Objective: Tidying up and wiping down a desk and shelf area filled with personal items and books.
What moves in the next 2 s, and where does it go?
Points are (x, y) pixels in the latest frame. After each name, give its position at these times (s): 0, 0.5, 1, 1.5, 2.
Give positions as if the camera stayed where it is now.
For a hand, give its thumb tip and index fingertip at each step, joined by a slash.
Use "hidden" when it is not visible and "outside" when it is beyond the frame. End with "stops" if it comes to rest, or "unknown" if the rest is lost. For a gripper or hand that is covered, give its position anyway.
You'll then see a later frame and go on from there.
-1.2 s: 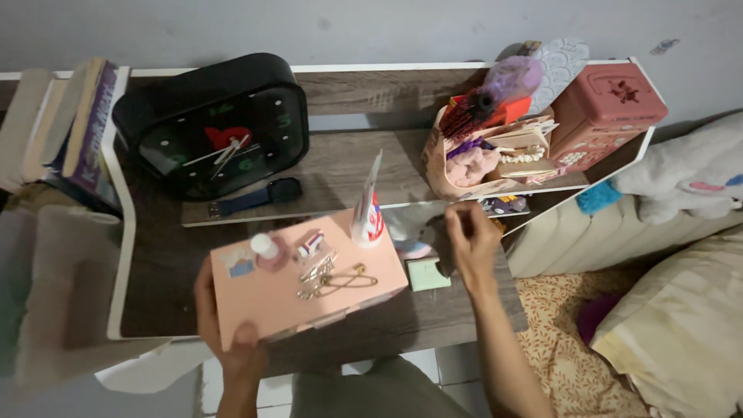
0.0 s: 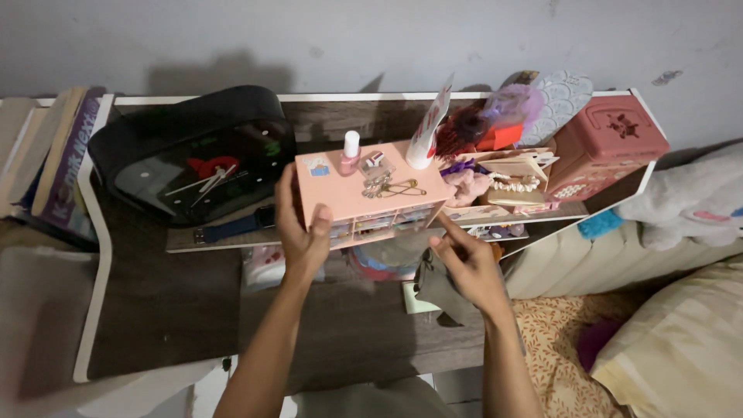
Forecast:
pink mini drawer organizer: (371, 195) (377, 174) (373, 165) (380, 171) (380, 171)
white and red tube: (430, 130) (435, 117) (430, 110) (432, 107) (408, 71)
grey wiping cloth: (442, 288) (432, 277) (415, 268) (454, 260) (448, 271)
left hand: (327, 210)/(295, 163) (339, 182)/(309, 181) (339, 175)/(302, 176) (417, 138)/(398, 98) (388, 75)/(395, 73)
right hand: (434, 243)/(441, 215) (431, 230)/(440, 201) (409, 226)/(434, 195) (470, 207)/(483, 186) (459, 214)/(460, 197)

